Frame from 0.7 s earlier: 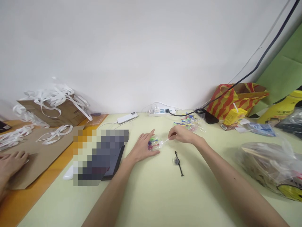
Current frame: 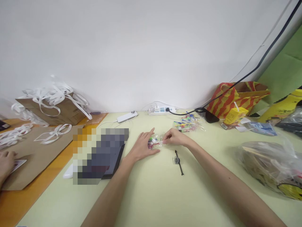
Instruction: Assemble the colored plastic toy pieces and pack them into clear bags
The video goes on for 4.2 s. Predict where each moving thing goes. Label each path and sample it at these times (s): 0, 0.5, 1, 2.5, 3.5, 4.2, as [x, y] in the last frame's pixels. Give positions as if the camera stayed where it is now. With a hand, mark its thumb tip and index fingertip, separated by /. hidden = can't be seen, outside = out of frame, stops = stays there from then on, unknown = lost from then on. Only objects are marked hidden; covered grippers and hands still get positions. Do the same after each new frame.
clear bag of colored spinners: [155, 143] [155, 142] [155, 143] [161, 157] [164, 160] [164, 153]
black arrow spinner: [177, 160] [177, 160] [177, 160] [174, 159] [160, 167] [163, 159]
left hand: [158, 151]/[155, 128] [159, 151]/[156, 128] [159, 151]/[156, 129] [164, 169]/[162, 140] [167, 171]/[166, 142] [169, 163]/[161, 138]
right hand: [164, 143]/[163, 144] [164, 143]/[163, 144] [169, 143]/[180, 145] [184, 157]/[183, 159] [174, 154]/[178, 155] [174, 151]/[174, 156]

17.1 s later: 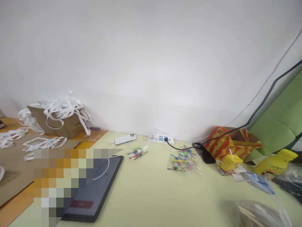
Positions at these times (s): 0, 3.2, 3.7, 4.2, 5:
clear plastic bag: [177, 164] [177, 164] [177, 164] [180, 162] [180, 185]

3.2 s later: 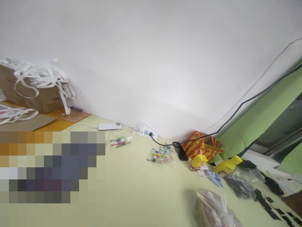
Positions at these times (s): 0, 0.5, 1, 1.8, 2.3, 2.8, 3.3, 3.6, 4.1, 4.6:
clear plastic bag: [156, 156] [156, 156] [158, 157] [154, 176] [143, 187] [136, 197] [115, 173] [134, 160] [135, 161] [133, 146]
blue arrow spinner: hidden hidden hidden hidden [137, 176] [141, 188] [144, 194] [142, 194] [140, 199] [136, 203]
yellow arrow spinner: hidden hidden hidden hidden [142, 183] [152, 201] stops
red arrow spinner: hidden hidden hidden hidden [144, 184] [151, 208] [150, 214] stops
green arrow spinner: hidden hidden hidden hidden [135, 186] [137, 197] [139, 205] [136, 205] [133, 204] [134, 213]
black arrow spinner: hidden hidden hidden [152, 181] [138, 195] [137, 214] outside [137, 222] [135, 226] [137, 226]

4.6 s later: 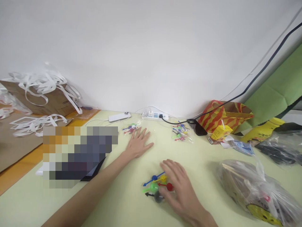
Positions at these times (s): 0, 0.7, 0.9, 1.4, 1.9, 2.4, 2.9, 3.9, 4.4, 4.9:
blue arrow spinner: [154, 178] [154, 178] [154, 178] [154, 170] [153, 167] [153, 168] [153, 169] [154, 171] [149, 169] [144, 173]
yellow arrow spinner: [163, 178] [163, 178] [161, 175] [162, 170] [162, 168] [162, 169] [162, 170] [163, 169] [163, 167] [154, 164]
left hand: [152, 143]/[151, 132] [153, 173]/[152, 176] [152, 179]/[150, 182] [151, 172]/[151, 177] [150, 168]/[149, 173] [150, 166]/[151, 168] [150, 168]/[154, 169] [152, 170]/[153, 171] [150, 169]/[151, 171] [147, 161]/[148, 163]
right hand: [161, 191]/[160, 167] [174, 171]/[173, 172] [173, 176]/[172, 177] [173, 172]/[173, 179] [174, 171]/[175, 178] [173, 172]/[173, 177] [174, 172]/[173, 177] [175, 173]/[175, 179] [174, 173]/[176, 179] [163, 174]/[164, 178]

